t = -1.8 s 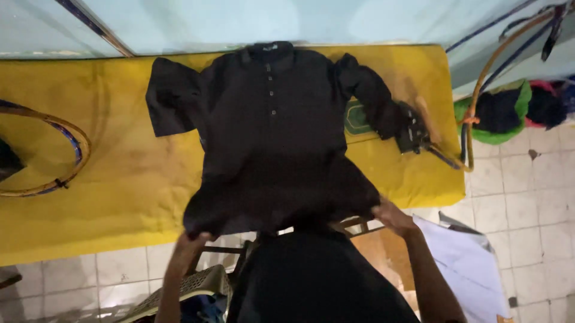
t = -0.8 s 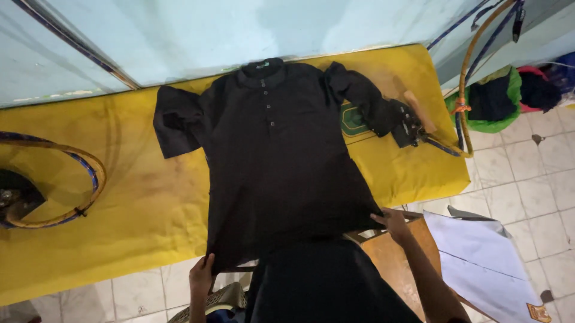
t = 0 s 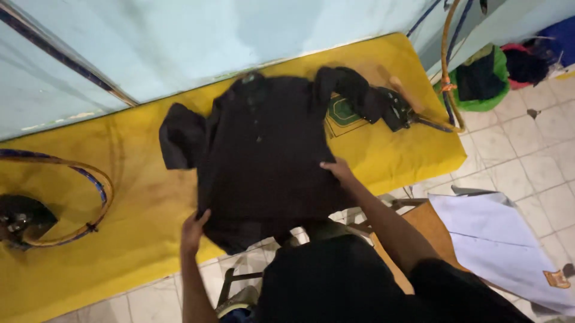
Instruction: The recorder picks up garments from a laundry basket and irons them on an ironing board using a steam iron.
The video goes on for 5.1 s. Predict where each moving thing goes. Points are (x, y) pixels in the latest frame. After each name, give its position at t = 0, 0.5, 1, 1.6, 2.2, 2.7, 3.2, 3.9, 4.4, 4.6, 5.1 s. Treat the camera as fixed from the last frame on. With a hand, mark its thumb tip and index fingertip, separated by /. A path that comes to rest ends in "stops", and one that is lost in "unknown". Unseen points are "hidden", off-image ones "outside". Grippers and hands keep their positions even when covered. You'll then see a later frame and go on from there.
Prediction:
black long-sleeved shirt: (265, 161) (239, 178) (261, 160) (285, 136) (300, 129) (307, 124) (303, 123) (304, 123) (304, 124) (304, 123) (301, 128)
left hand: (209, 211)/(207, 211) (221, 221)/(202, 209) (306, 182)/(302, 176) (357, 94)/(360, 79) (408, 67)/(408, 55) (434, 65)/(435, 52) (437, 76)/(436, 66) (432, 71)/(441, 55) (431, 77)/(440, 59) (439, 85)/(436, 50) (438, 78)/(426, 71)
right hand: (319, 167)/(321, 164) (352, 149)/(349, 147) (378, 92)/(387, 93) (406, 93)/(399, 84) (428, 66)/(422, 67) (439, 63)/(440, 65) (439, 66)/(443, 70) (460, 59)/(449, 61) (458, 57)/(451, 61) (451, 61)/(447, 64) (447, 66)/(443, 75)

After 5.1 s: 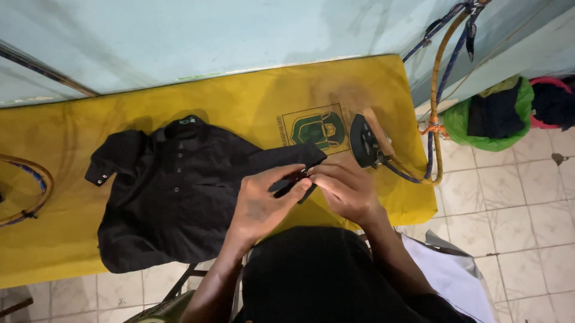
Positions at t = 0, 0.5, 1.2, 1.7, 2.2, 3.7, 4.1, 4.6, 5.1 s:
black long-sleeved shirt: (178, 195) (181, 195) (187, 192) (181, 187) (180, 185) (180, 192) (191, 184) stops
steam iron with wooden handle: (369, 138) (369, 138) (369, 138) (369, 138) (369, 138) (369, 138) (369, 138) (377, 128) (332, 153)
left hand: (308, 182)/(304, 166) (306, 174)/(307, 162) (335, 180)/(326, 156) (264, 199)/(262, 171) (249, 162)/(251, 148) (250, 145)/(249, 135) (304, 179)/(303, 160) (303, 167)/(299, 144) (231, 220)/(218, 209)
right hand: (320, 169)/(310, 181) (316, 168)/(314, 172) (343, 174)/(338, 165) (387, 191)/(398, 187) (405, 193)/(410, 194) (335, 180)/(332, 165) (337, 180)/(332, 165) (377, 124)/(392, 117) (331, 153)/(342, 144)

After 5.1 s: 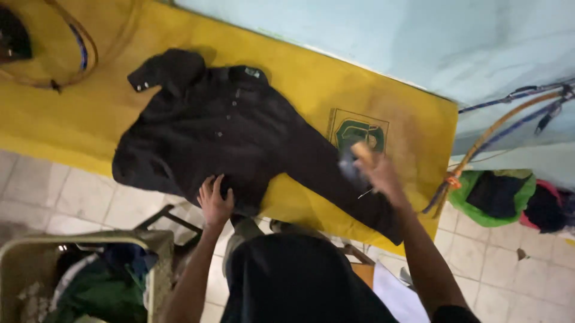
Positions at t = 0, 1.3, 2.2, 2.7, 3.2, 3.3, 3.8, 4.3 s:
black long-sleeved shirt: (214, 135) (214, 135) (214, 135) (214, 135) (214, 135) (214, 135) (223, 146) (274, 195)
steam iron with wooden handle: (358, 168) (318, 177) (355, 189) (261, 143) (339, 196) (347, 191) (381, 138) (381, 138)
left hand: (232, 192)/(225, 177) (214, 194)/(204, 178) (216, 195)/(205, 178) (218, 195)/(208, 178) (216, 191)/(204, 175) (217, 189)/(205, 174) (258, 194)/(251, 179) (325, 244)/(324, 233)
right hand: (351, 167)/(362, 163) (326, 175)/(330, 176) (361, 188)/(366, 197) (272, 140)/(277, 144) (354, 194)/(357, 202) (361, 190)/(363, 199) (350, 130)/(358, 126) (374, 195)/(379, 185)

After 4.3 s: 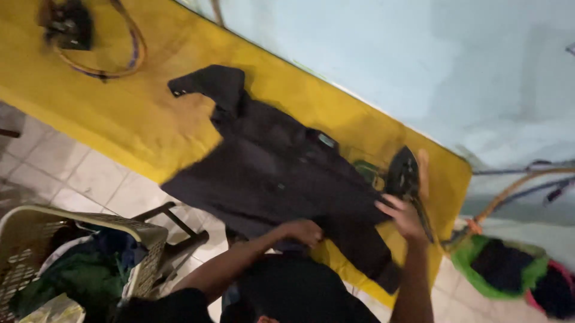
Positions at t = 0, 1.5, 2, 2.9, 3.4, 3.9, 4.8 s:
black long-sleeved shirt: (277, 187) (323, 191) (339, 200) (337, 207) (337, 212) (342, 213) (336, 211)
left hand: (320, 244)/(321, 234) (329, 123)/(320, 98) (362, 147)/(356, 135) (359, 152)/(361, 142) (357, 157)/(361, 148) (354, 159)/(356, 144) (357, 156)/(362, 144)
right hand: (379, 202)/(386, 193) (373, 137)/(385, 129) (386, 140)/(389, 141) (363, 153)/(370, 147) (360, 153)/(367, 150) (354, 161)/(364, 152) (356, 156)/(369, 153)

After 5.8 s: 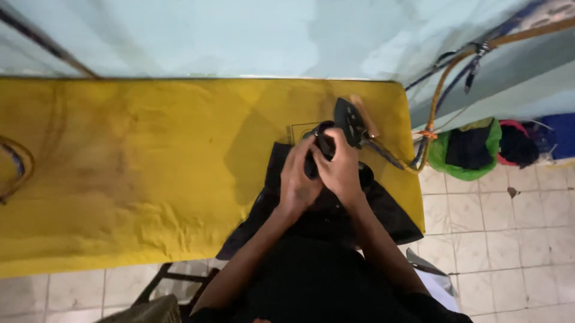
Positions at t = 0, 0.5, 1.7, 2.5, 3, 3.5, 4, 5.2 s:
black long-sleeved shirt: (325, 214) (297, 205) (294, 198) (300, 193) (304, 184) (315, 197) (311, 203) (318, 193)
steam iron with wooden handle: (353, 121) (353, 121) (353, 121) (353, 121) (353, 121) (346, 117) (246, 157) (173, 147)
left hand: (323, 165)/(310, 137) (121, 119)/(103, 116) (170, 144)/(137, 147) (236, 159)/(226, 139) (171, 148)/(136, 159) (160, 137)/(159, 139) (157, 139)/(151, 145) (150, 136)/(138, 134)
right hand: (311, 146)/(319, 134) (289, 169)/(283, 162) (283, 161)/(270, 153) (287, 152)/(273, 142) (366, 116)/(373, 103) (369, 117)/(372, 114) (272, 175)/(273, 167) (238, 163)/(231, 169)

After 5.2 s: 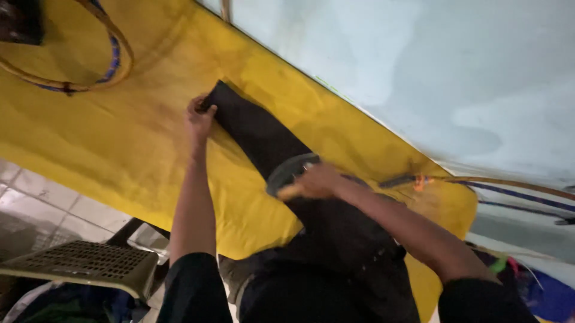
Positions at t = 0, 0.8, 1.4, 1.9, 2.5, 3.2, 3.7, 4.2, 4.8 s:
black long-sleeved shirt: (340, 247) (343, 237) (326, 255) (326, 255) (324, 256) (348, 250) (341, 218) (316, 206) (296, 229)
steam iron with wooden handle: (295, 178) (253, 112) (294, 178) (365, 192) (419, 199) stops
left hand: (217, 104)/(207, 95) (203, 100)/(202, 95) (195, 150)/(193, 146) (233, 199)/(234, 194) (307, 189)/(309, 178) (239, 149)/(235, 130) (250, 93)/(242, 84) (256, 190)/(244, 175) (205, 253)/(193, 244)
right hand: (298, 189)/(287, 189) (252, 120)/(258, 112) (285, 184)/(284, 174) (358, 182)/(359, 180) (380, 287)/(392, 278) (475, 236)/(484, 235) (460, 213)/(462, 215) (360, 249)/(366, 244) (345, 302)/(346, 295)

